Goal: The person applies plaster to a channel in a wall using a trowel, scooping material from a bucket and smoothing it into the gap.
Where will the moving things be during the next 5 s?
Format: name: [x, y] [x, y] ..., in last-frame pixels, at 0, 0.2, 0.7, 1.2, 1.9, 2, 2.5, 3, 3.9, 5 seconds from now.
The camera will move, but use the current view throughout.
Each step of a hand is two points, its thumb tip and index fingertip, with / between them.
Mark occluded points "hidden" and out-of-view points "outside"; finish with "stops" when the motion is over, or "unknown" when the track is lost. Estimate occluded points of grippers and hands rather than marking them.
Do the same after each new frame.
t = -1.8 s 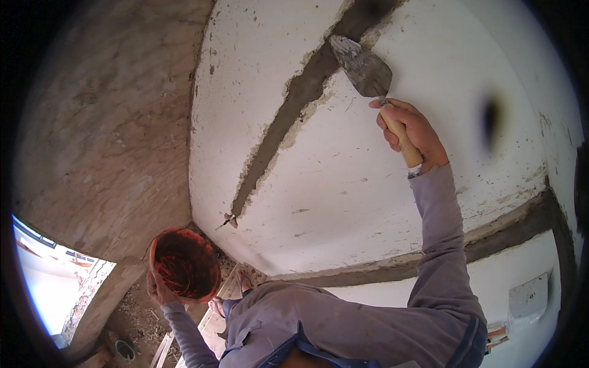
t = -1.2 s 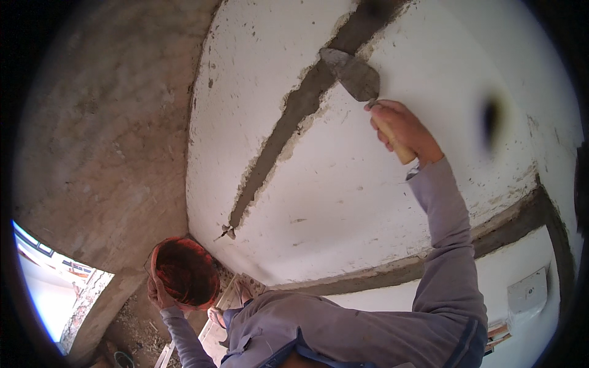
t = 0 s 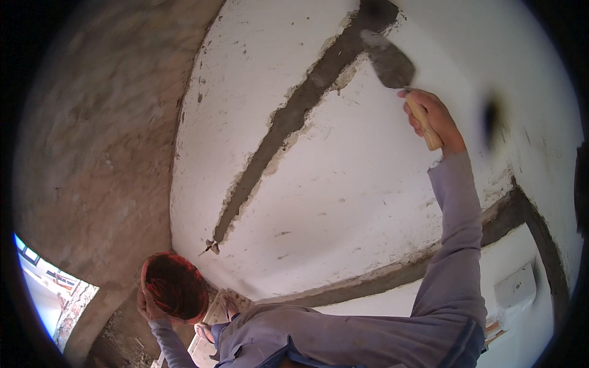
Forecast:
wooden-handled metal trowel: [401, 79] [379, 85] [394, 64] [377, 75] [361, 89] [344, 115] [302, 167] [308, 152] [352, 127] [405, 52]
red plaster bucket: [175, 288] [169, 289] [175, 284] [167, 281] [165, 296] [166, 296] [163, 339] [172, 310] [176, 309] hidden
left hand: [144, 291]/[146, 284] [141, 290]/[143, 285] [144, 282]/[149, 287] [139, 280]/[143, 279] [137, 297]/[136, 291] [139, 300]/[138, 294] [151, 298]/[148, 295] [158, 260]/[154, 261] [166, 298]/[168, 298] unknown
right hand: [411, 93]/[398, 96] [398, 101]/[388, 106] [413, 76]/[401, 82] [393, 87]/[377, 93] [373, 104]/[358, 109] [358, 130]/[346, 135] [296, 196]/[293, 195] [318, 191]/[304, 178] [356, 148]/[360, 158] [415, 65]/[402, 70]

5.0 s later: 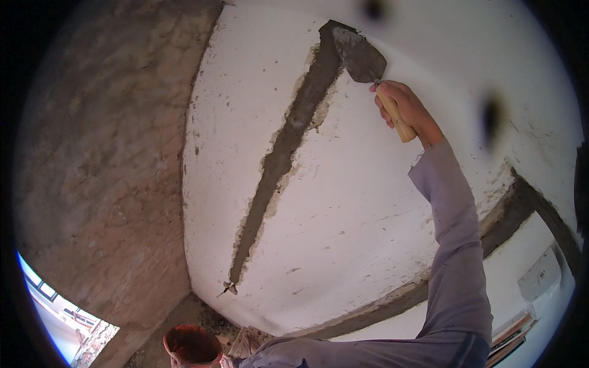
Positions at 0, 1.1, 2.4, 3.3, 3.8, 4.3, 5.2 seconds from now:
wooden-handled metal trowel: [372, 75] [371, 100] [364, 83] [356, 70] [355, 68] [351, 62] [389, 89]
right hand: [383, 86]/[374, 94] [383, 113]/[371, 122] [381, 90]/[367, 101] [371, 71]/[360, 85] [369, 65]/[358, 80] [365, 58]/[354, 73] [408, 94]/[392, 105]

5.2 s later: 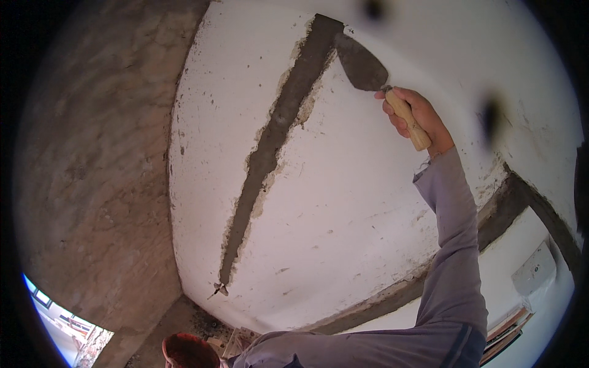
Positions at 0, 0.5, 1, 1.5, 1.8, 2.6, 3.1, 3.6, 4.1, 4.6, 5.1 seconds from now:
wooden-handled metal trowel: [378, 84] [368, 68] [350, 74] [305, 164] [296, 180] [266, 243] [302, 197] [247, 275] [258, 250] [257, 247] [270, 222]
red plaster bucket: [190, 352] [197, 357] [193, 363] [195, 367] outside outside outside outside outside outside outside
left hand: [170, 359]/[170, 356] [171, 357]/[171, 355] [173, 364]/[172, 360] outside outside outside outside outside outside outside outside
right hand: [398, 89]/[381, 100] [383, 76]/[367, 86] [365, 87]/[350, 95] [317, 177]/[314, 186] [302, 198]/[304, 207] [269, 255]/[272, 261] [291, 228]/[292, 224] [250, 293]/[252, 287] [256, 275]/[259, 272] [252, 270]/[255, 268] [268, 245]/[267, 241]

